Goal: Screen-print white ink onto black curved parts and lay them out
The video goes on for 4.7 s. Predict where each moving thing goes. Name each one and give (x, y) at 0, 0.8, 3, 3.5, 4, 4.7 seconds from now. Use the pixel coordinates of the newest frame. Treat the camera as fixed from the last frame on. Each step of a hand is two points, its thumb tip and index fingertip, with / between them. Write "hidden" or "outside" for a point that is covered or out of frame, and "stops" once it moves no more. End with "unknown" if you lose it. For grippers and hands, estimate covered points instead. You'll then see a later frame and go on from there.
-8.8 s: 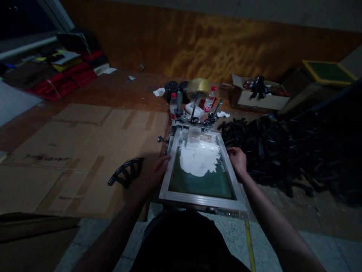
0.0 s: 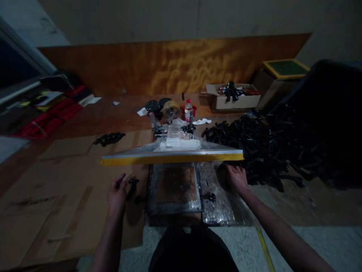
aluminium screen-printing frame: (176, 151) (182, 181) (172, 151) (172, 151) (170, 183) (178, 180)
small ink squeegee: (174, 134) (174, 134) (174, 134) (174, 134) (174, 134) (177, 177)
black curved part: (120, 181) (131, 187) stops
black curved part: hidden hidden (123, 188) (117, 191) (104, 199) (104, 199)
left hand: (126, 178)/(125, 177) (147, 178)/(152, 175) (132, 192)/(136, 189) unknown
right hand: (227, 173)/(222, 166) (199, 161)/(199, 158) (210, 167)/(206, 167) (189, 174)/(185, 171) unknown

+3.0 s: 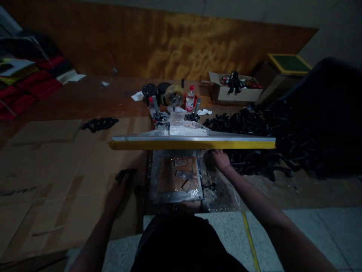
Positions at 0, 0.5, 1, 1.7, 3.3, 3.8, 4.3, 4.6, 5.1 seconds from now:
aluminium screen-printing frame: (189, 138) (189, 138) (183, 173) (183, 170) (207, 136) (207, 136) (187, 166) (182, 170) (183, 169)
small ink squeegee: (177, 121) (177, 121) (177, 121) (178, 167) (179, 120) (179, 120) (179, 120) (178, 145) (178, 166)
black curved part: (121, 177) (118, 180) (114, 186) stops
black curved part: hidden (180, 165) hidden hidden (98, 196) (104, 190) (110, 184) stops
black curved part: hidden hidden hidden hidden (213, 155) (175, 169) hidden hidden hidden
right hand: (212, 158)/(207, 157) (192, 164)/(187, 162) unknown

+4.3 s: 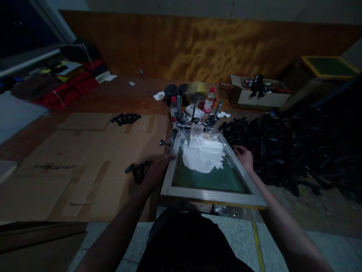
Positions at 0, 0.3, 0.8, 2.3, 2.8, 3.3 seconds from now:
aluminium screen-printing frame: (206, 165) (198, 169) (199, 168) (223, 139) (223, 139) (202, 167)
small ink squeegee: (197, 135) (195, 145) (193, 164) (204, 119) stops
left hand: (171, 158)/(175, 156) (175, 172)/(173, 163) (176, 172)/(174, 165) unknown

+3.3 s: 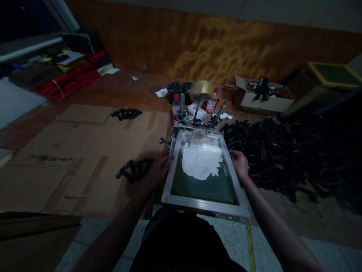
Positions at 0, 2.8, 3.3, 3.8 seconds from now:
aluminium screen-printing frame: (202, 168) (214, 131) stops
bunch of black curved parts: (135, 169) (127, 169) (124, 166) (122, 159)
right hand: (226, 150)/(223, 145) (140, 172)/(143, 168) (137, 167)/(138, 165) (138, 170)/(135, 162)

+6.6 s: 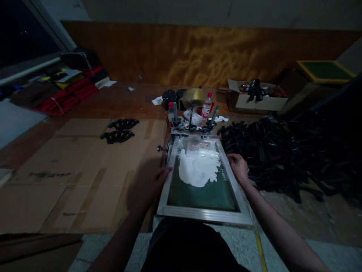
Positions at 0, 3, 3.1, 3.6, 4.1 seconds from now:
aluminium screen-printing frame: (201, 176) (210, 159) (203, 172) (207, 168) (203, 173)
left hand: (168, 168)/(170, 166) (161, 149)/(171, 151) (164, 162)/(170, 162) (165, 160)/(172, 159) (167, 171)/(171, 166)

